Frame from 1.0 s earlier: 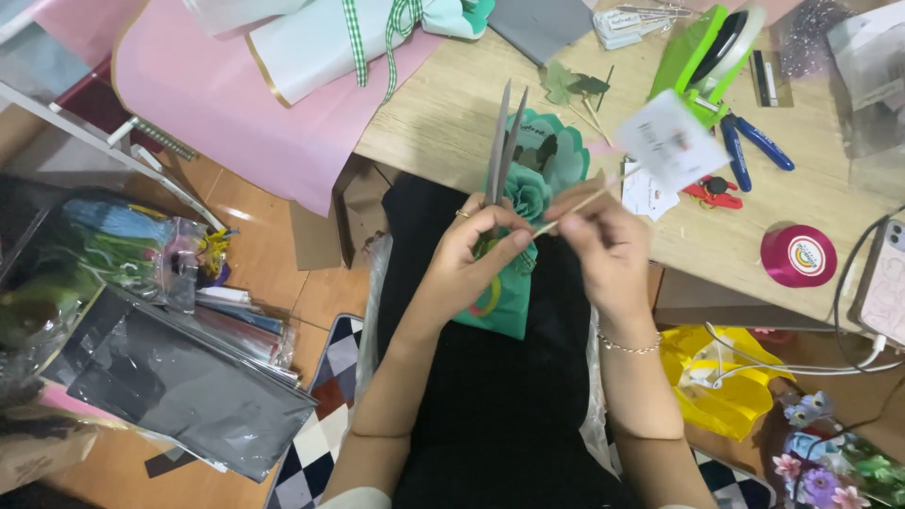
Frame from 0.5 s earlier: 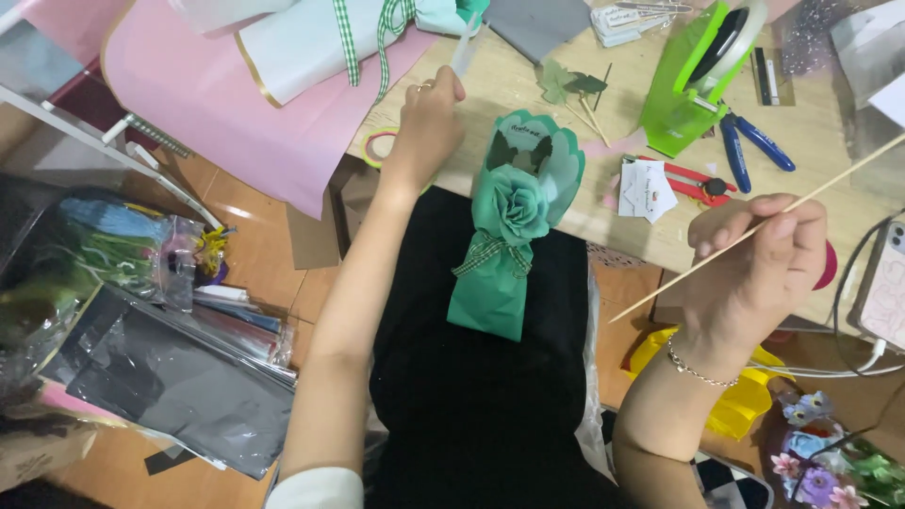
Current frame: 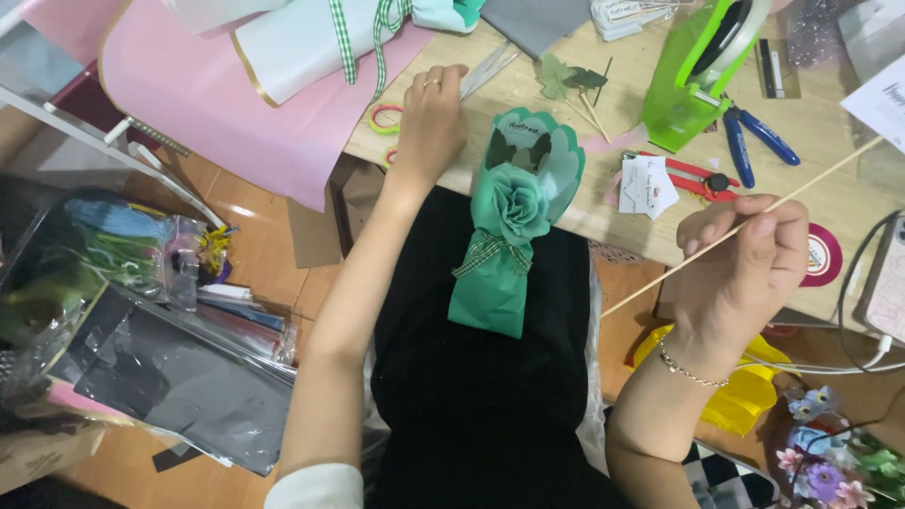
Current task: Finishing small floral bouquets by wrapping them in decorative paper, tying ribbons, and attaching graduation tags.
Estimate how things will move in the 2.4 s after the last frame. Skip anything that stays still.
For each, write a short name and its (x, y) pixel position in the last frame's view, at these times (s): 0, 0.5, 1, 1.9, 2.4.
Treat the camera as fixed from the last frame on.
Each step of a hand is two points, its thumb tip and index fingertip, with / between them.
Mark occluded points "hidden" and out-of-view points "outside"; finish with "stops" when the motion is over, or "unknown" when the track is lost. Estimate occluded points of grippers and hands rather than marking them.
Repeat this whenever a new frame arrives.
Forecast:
graduation tag on a wooden stick: (795, 192) (791, 182) (813, 233) (649, 208) (619, 164)
green wrapped rose bouquet: (511, 219) (514, 226) (541, 241) (525, 263) (515, 259)
left hand: (453, 108)/(464, 72) (488, 266)/(487, 217) (519, 290)/(520, 236) (524, 307)/(517, 247) (524, 300)/(516, 252)
right hand: (769, 218)/(750, 211) (733, 203)/(762, 177) (810, 236)/(828, 218) (596, 235)/(597, 229) (576, 202)/(576, 199)

